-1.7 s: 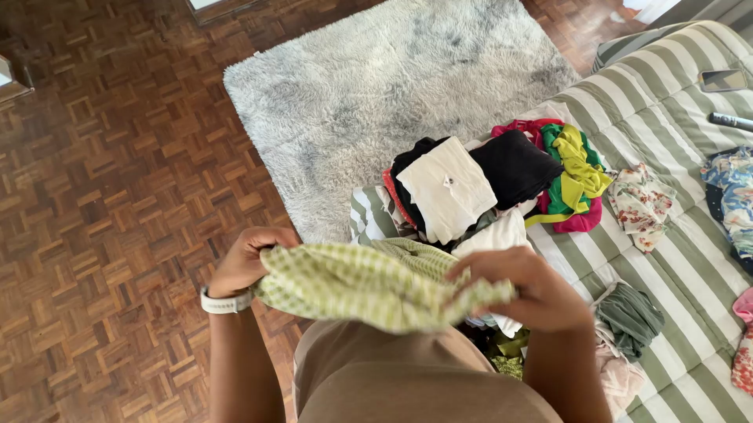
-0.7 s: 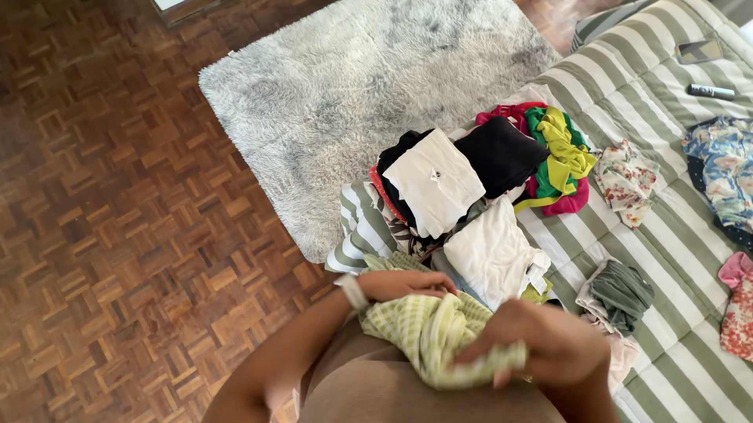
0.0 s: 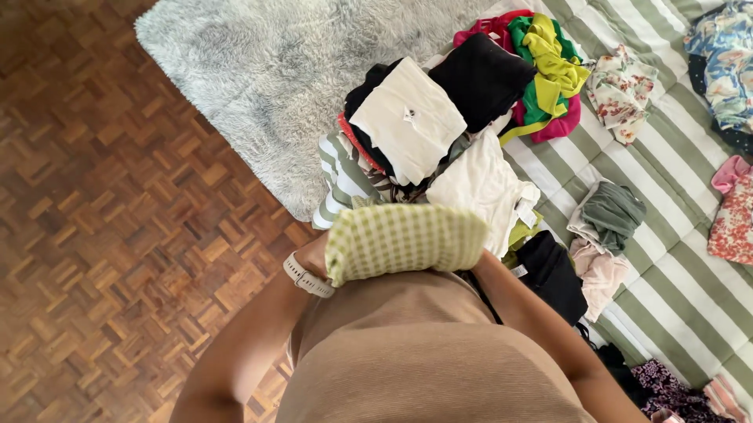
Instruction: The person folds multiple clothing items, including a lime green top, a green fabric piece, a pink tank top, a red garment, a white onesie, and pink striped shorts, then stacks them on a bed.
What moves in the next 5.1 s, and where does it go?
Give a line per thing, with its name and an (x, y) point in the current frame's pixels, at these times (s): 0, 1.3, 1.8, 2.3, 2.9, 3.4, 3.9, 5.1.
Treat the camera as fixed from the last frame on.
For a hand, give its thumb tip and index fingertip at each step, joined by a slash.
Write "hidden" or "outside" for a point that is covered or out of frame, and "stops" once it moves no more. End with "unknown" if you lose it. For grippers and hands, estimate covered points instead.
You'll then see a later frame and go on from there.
green gingham top: (402, 241) (436, 217) (544, 310) (494, 312) (523, 249) (482, 218) (491, 232) (491, 232)
folded gray-green garment: (611, 215) (611, 215) (611, 215) (611, 215) (611, 215) (611, 215) (631, 223) (576, 196)
left hand: (360, 208)/(391, 216) (438, 185)/(453, 201) (565, 258)/(583, 289) (506, 265)/(508, 267) (494, 258)/(499, 243) (452, 231)/(438, 245) (537, 250)/(558, 225) (555, 248)/(569, 222)
right hand: (428, 242)/(412, 235) (565, 251)/(542, 211) (549, 319)/(508, 285) (555, 323)/(519, 287) (572, 255)/(574, 213) (482, 219)/(503, 194) (631, 234)/(636, 237) (618, 167)/(625, 160)

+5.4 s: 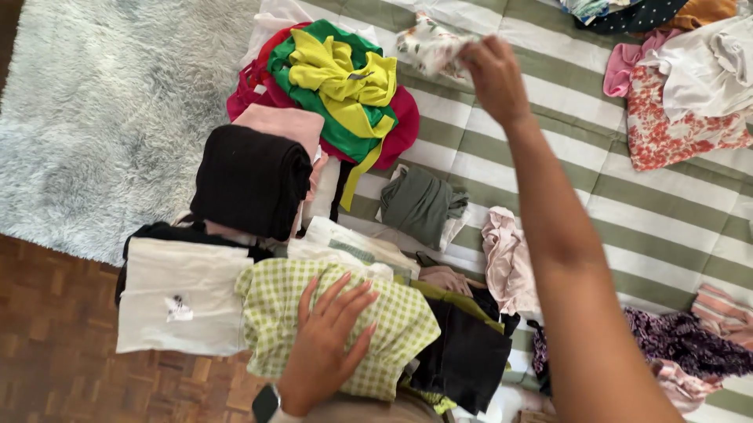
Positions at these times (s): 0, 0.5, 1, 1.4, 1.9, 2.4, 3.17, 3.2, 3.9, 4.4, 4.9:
white floral garment: (433, 49) (391, 238) (340, 346) (424, 299) (404, 228) (395, 271) stops
lime green top: (344, 78) (344, 78) (344, 78) (344, 78) (344, 78) (344, 78) (362, 249) (363, 260) outside outside (170, 409)
left hand: (370, 330)/(372, 293) (355, 273)/(414, 256) (305, 274)/(368, 252) (312, 246)/(383, 242) (293, 315)/(339, 303) (311, 306)/(353, 298) (297, 346)/(324, 297) (290, 370)/(316, 313) outside outside outside
right hand: (462, 66)/(464, 57) (399, 257)/(393, 223) (406, 320)/(425, 272) (487, 251)/(464, 236) (431, 200)/(427, 193) (333, 109)/(338, 74) (374, 422)/(352, 398) (388, 409)/(356, 388) outside outside outside

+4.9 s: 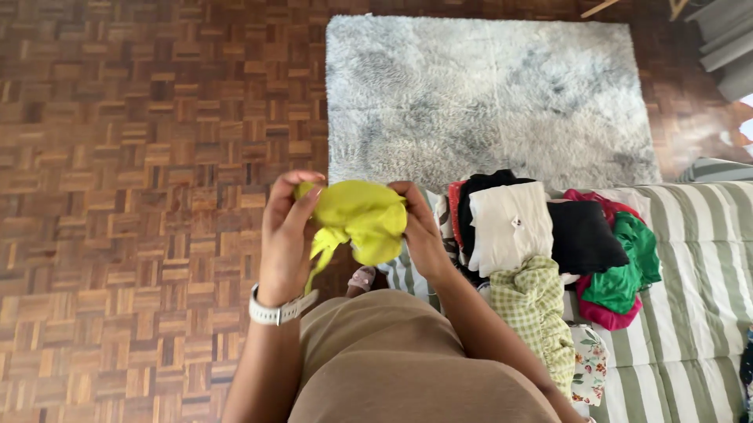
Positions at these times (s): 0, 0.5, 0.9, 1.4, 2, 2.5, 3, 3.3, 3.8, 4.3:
lime green top: (359, 217) (387, 242) (385, 224) (363, 193) (403, 175) (425, 216) (403, 315) (417, 334) stops
left hand: (313, 192)/(314, 178) (362, 241)/(372, 206) (320, 234)/(327, 209) (322, 172)/(336, 171) (412, 180)/(424, 137) (371, 232)/(376, 219) (321, 292)/(330, 276) (328, 285)/(328, 296) (390, 279)/(404, 266) (331, 304)/(352, 280)
right hand: (398, 214)/(389, 198) (397, 242)/(403, 208) (466, 226)/(469, 204) (417, 171)/(428, 173) (410, 182)/(419, 136) (466, 190)/(465, 183) (488, 362)/(478, 354) (491, 378)/(477, 363) stops

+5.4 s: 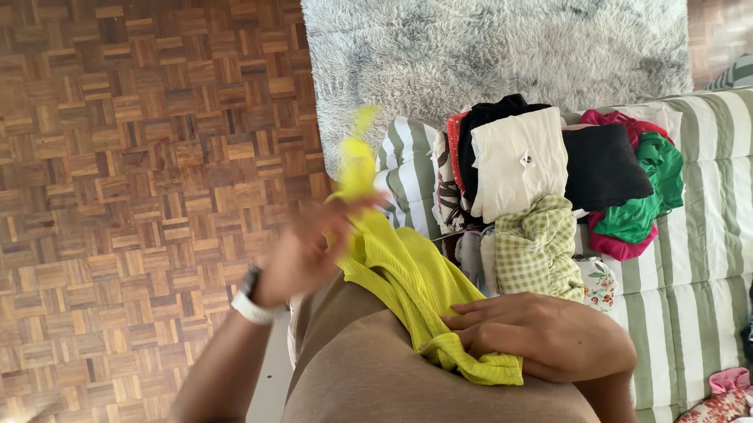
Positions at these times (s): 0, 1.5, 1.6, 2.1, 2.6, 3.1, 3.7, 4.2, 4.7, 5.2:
lime green top: (409, 284) (378, 168) (365, 200) (519, 248) (703, 363) (608, 314) (590, 311) stops
emerald green satin garment: (647, 190) (647, 190) (647, 190) (647, 190) (647, 190) (647, 190) (680, 207) outside (431, 197) (396, 167)
left hand: (355, 226)/(378, 198) (336, 163)/(381, 163) (355, 165)/(391, 162) (487, 183)/(528, 212) (594, 255)/(606, 284) (514, 234)/(523, 254) (501, 235)/(514, 252) (477, 201)/(500, 216) (432, 145)/(472, 140) (352, 161)/(352, 144)
right hand: (486, 356)/(469, 343) (376, 216)/(383, 215) (341, 225)/(356, 228) (482, 262)/(495, 236) (655, 378)/(650, 358) (593, 317)/(588, 314) (608, 236)/(623, 243) (620, 213)/(632, 191) (459, 252)/(469, 218) (451, 188)/(463, 152)

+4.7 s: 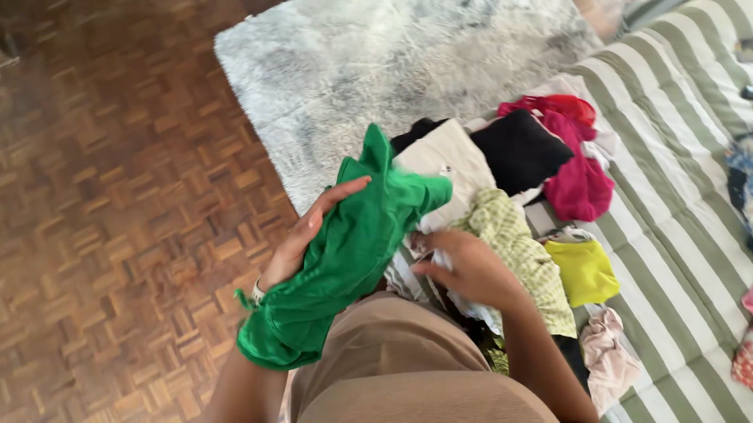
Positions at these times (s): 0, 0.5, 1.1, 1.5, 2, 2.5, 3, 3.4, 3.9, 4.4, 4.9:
emerald green satin garment: (341, 253) (322, 227) (312, 211) (334, 238) (313, 215) (343, 209) (328, 187) (372, 201) (612, 249) (604, 272) (595, 267)
left hand: (317, 214)/(364, 186) (283, 238)/(275, 225) (233, 233)/(195, 203) (268, 237)/(265, 220) (244, 239)/(237, 230) (251, 197)/(248, 192) (292, 201)/(310, 196) (340, 190)/(357, 177) (596, 215)/(606, 203) (586, 247)/(588, 230) (584, 287)/(595, 281)
right hand: (414, 275)/(414, 240) (388, 219)/(387, 183) (398, 204)/(421, 142) (401, 198)/(389, 184) (399, 194)/(388, 184) (421, 139)/(424, 136) (324, 220)/(323, 200) (456, 220)/(456, 206) (639, 281)/(618, 261) (639, 281)/(627, 275) (632, 261)/(647, 258)

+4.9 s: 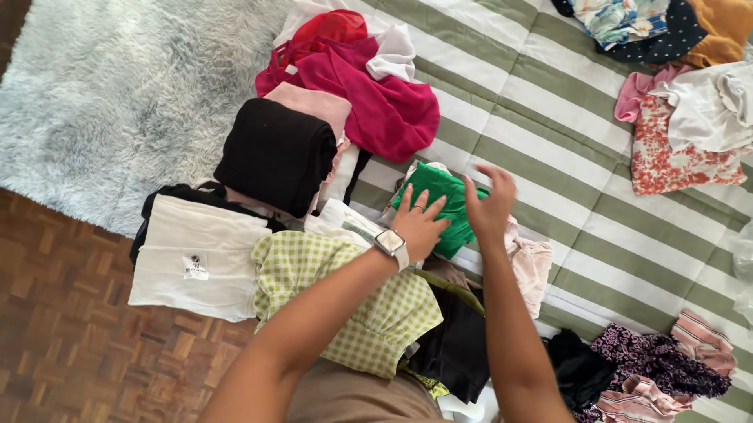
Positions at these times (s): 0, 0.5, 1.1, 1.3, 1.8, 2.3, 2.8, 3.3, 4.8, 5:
emerald green satin garment: (441, 206) (408, 256) stops
magenta tank top: (382, 108) (343, 105) outside outside outside outside outside outside outside outside
left hand: (436, 239)/(447, 222) (343, 272)/(350, 261) outside outside outside outside outside outside outside outside
right hand: (466, 181)/(479, 169) (383, 99)/(383, 104) outside outside outside outside outside outside outside/(140, 417) (137, 396)/(128, 390)

